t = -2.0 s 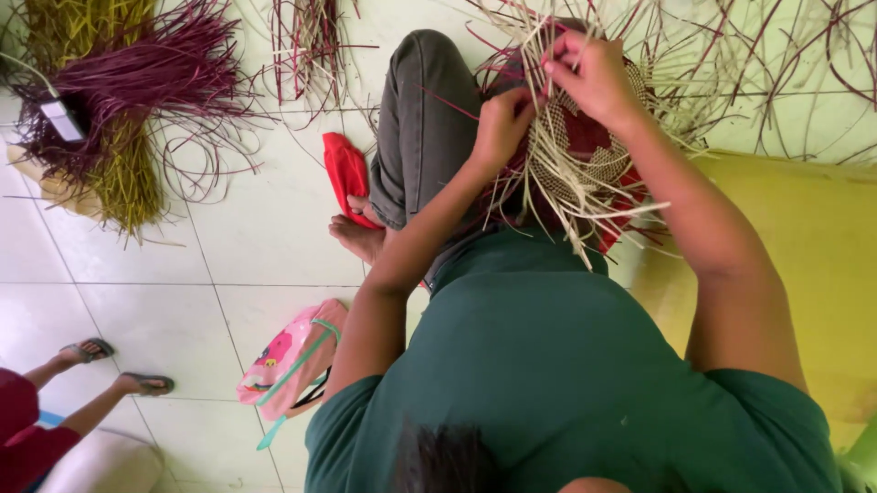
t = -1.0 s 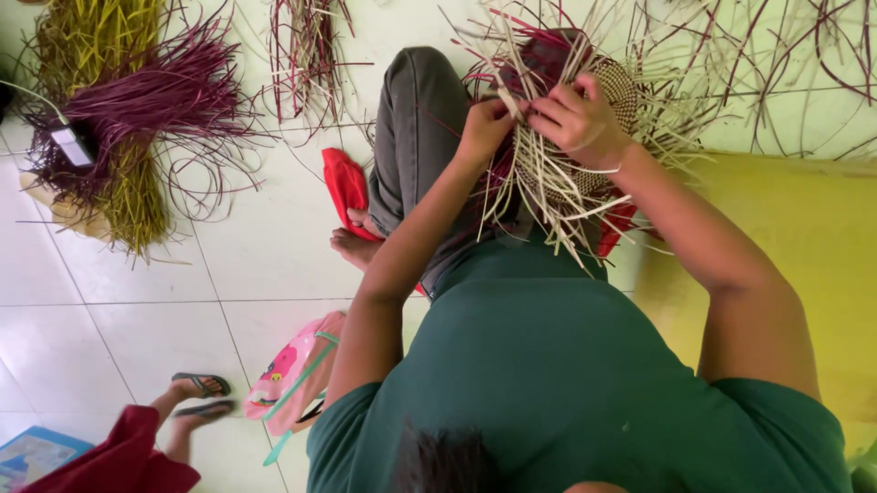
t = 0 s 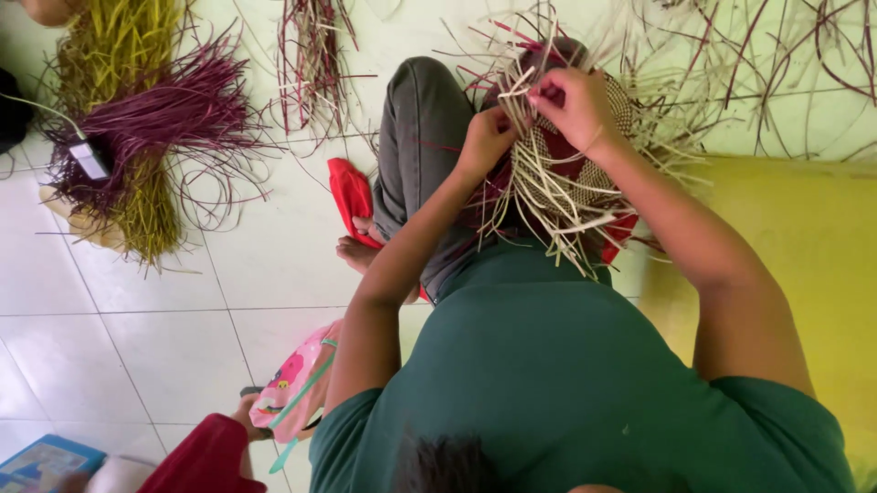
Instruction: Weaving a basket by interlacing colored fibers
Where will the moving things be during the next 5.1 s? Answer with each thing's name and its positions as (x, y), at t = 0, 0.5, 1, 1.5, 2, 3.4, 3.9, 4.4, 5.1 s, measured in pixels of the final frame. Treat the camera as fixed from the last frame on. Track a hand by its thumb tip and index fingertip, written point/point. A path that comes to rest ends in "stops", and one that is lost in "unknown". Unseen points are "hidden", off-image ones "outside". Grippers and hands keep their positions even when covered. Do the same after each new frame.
partly woven cream and maroon basket: (573, 137) (572, 137) (572, 135) (575, 137) (568, 126) (573, 116) (577, 119) stops
left hand: (529, 123)/(531, 117) (532, 121)/(525, 121) (534, 112)/(530, 123) (533, 117)/(530, 127) (519, 121)/(517, 108) (527, 114)/(511, 105) (505, 121)/(517, 118) (536, 91)/(520, 112) (494, 152)/(476, 152)
right hand: (532, 99)/(533, 99) (533, 114)/(540, 111) (531, 102)/(538, 101) (543, 92)/(530, 96) (528, 107)/(526, 99) (532, 112)/(522, 101) (488, 170)/(510, 166) (506, 149)/(544, 169) (520, 156)/(531, 165)

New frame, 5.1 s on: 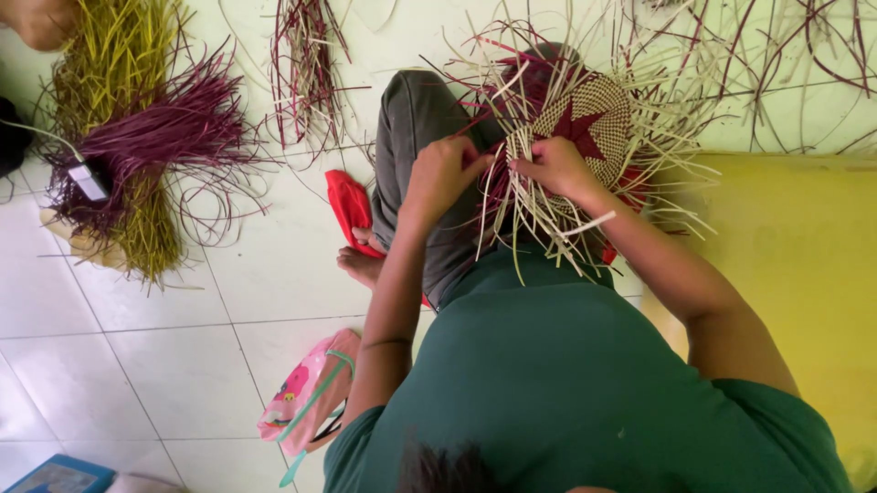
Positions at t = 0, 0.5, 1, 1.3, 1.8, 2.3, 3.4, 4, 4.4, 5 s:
left hand: (491, 163)/(473, 163) (522, 127)/(496, 127) (519, 126)/(497, 130) (511, 138)/(503, 138) (508, 140)/(513, 142) (500, 134)/(506, 132) (511, 131)/(509, 121) (512, 125)/(519, 122) (513, 128)/(510, 125) (512, 134)/(517, 123)
right hand: (517, 165)/(528, 173) (518, 166)/(523, 170) (516, 170)/(521, 176) (516, 170)/(521, 178) (533, 153)/(503, 131) (520, 138)/(508, 138) (517, 136)/(517, 118) (516, 130)/(518, 122) (520, 120)/(523, 108) (524, 123)/(528, 113)

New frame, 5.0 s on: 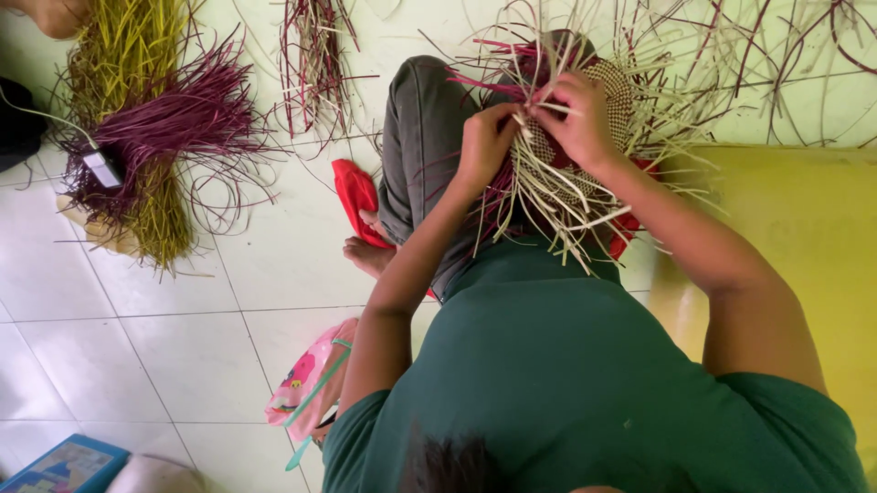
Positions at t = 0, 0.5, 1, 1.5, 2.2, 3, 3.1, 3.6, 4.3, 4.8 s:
left hand: (519, 121)/(525, 110) (524, 122)/(521, 126) (519, 128)/(521, 121) (510, 132)/(513, 114) (507, 135)/(517, 116) (519, 121)/(519, 123) (519, 121)/(513, 129) (522, 123)/(515, 123) (520, 130)/(513, 121) (514, 111)/(515, 107)
right hand: (531, 109)/(534, 98) (530, 98)/(534, 93) (525, 125)/(520, 122) (524, 114)/(518, 108) (526, 124)/(525, 116) (504, 176)/(521, 118) (490, 176)/(511, 134) (544, 117)/(537, 115) (537, 130)/(523, 119) (488, 178)/(524, 141)

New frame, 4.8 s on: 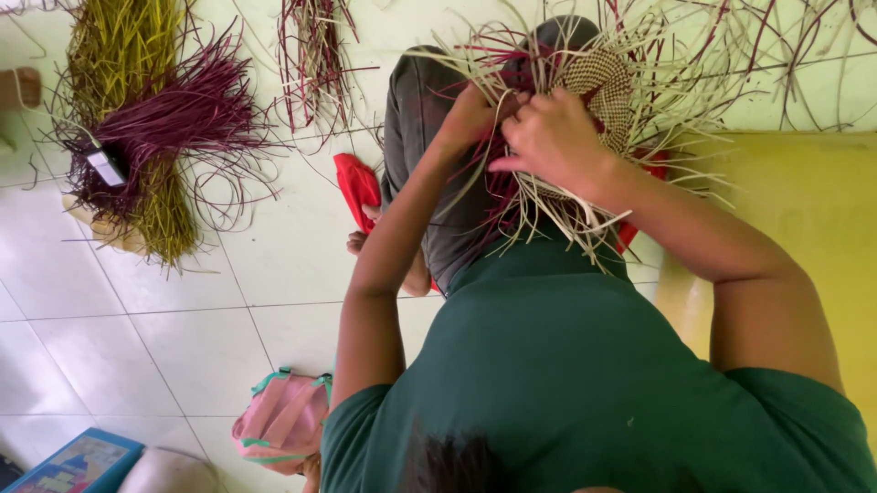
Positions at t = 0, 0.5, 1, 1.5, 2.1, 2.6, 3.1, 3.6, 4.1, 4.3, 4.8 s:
left hand: (518, 101)/(519, 96) (500, 118)/(492, 127) (501, 117)/(502, 124) (500, 105)/(506, 110) (512, 110)/(514, 108) (520, 110)/(519, 119) (522, 104)/(523, 118) (522, 106)/(525, 117) (526, 112)/(522, 110) (527, 111)/(531, 117) (529, 108)/(531, 109)
right hand: (492, 171)/(529, 132) (547, 96)/(549, 96) (504, 117)/(501, 111) (511, 111)/(505, 112) (517, 108)/(508, 93) (520, 97)/(526, 80) (528, 98)/(517, 96) (522, 116)/(526, 99) (528, 108)/(537, 101) (526, 115)/(532, 108) (531, 100)/(535, 91)

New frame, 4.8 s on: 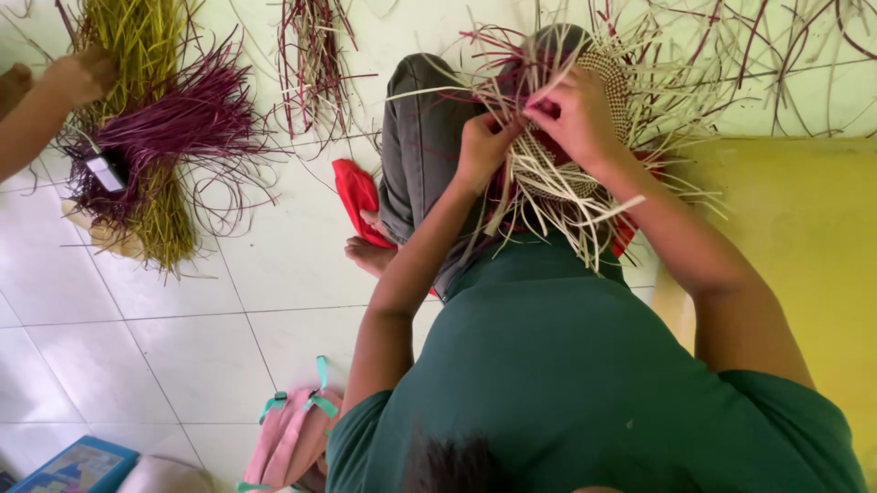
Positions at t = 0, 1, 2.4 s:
partly woven cream and maroon basket: (570, 119) (578, 111) (591, 95)
left hand: (525, 118)/(527, 119) (523, 114)/(518, 126) (527, 70)/(534, 82)
right hand: (527, 110)/(531, 101) (517, 150)/(522, 137) (545, 177)/(533, 150)

